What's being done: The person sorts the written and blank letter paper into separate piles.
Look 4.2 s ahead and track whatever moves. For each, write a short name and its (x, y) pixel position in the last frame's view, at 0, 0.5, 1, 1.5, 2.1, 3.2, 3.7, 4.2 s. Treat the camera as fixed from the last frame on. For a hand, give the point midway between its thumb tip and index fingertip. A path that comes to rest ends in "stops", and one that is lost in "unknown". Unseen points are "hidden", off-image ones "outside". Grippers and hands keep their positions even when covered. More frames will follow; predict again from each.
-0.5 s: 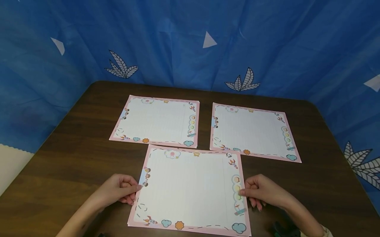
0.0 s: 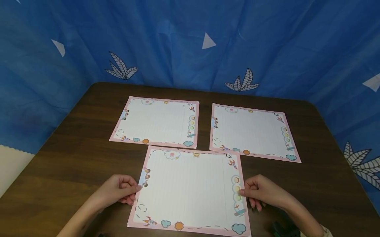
left hand: (137, 193) (135, 193) (139, 167) (182, 135) (208, 122) (211, 128) (213, 126) (214, 126)
right hand: (246, 198) (245, 199) (260, 179) (285, 156) (304, 139) (300, 140) (301, 141) unknown

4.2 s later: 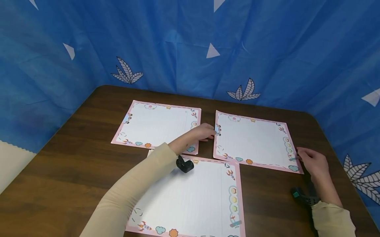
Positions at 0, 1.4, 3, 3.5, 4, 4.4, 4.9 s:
left hand: (216, 132) (220, 132) (217, 131) (218, 131) (217, 131) (215, 130) (208, 129)

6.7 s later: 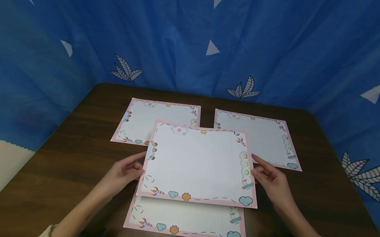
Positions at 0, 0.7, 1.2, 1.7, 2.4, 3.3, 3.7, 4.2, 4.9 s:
pink-bordered letter paper: (199, 164) (189, 183) (187, 188) (187, 188) (188, 190) stops
left hand: (143, 164) (133, 189) (133, 184) (136, 184) (137, 182) stops
right hand: (254, 163) (241, 180) (240, 185) (240, 188) (242, 186) (243, 184) (239, 165) stops

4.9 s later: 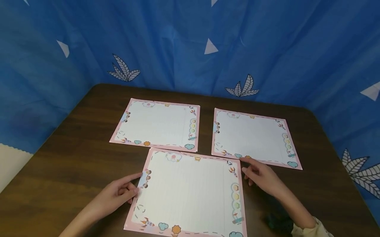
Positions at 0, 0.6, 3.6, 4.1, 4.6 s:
left hand: (138, 184) (145, 170) (214, 130) stops
right hand: (241, 166) (268, 155) unknown

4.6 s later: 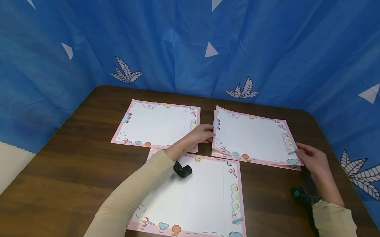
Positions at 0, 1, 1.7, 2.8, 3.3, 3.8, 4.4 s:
pink-bordered letter paper: (254, 135) (252, 133) (244, 126) (212, 142) (202, 152) (195, 166) (189, 179)
left hand: (215, 131) (213, 127) (199, 121) (161, 143) (149, 156) (142, 168) (136, 181)

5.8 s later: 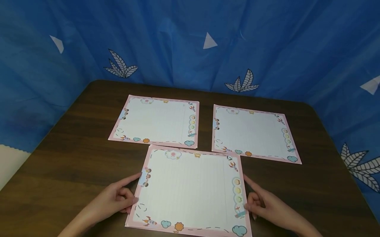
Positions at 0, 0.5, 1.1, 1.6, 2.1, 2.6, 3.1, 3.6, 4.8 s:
left hand: (137, 189) (138, 186) (137, 182) (165, 151) (203, 133) (210, 126) (213, 132) (216, 131) (216, 130)
right hand: (245, 192) (243, 191) (245, 191) (266, 173) (296, 145) (299, 143) (296, 145) (295, 145) (300, 142)

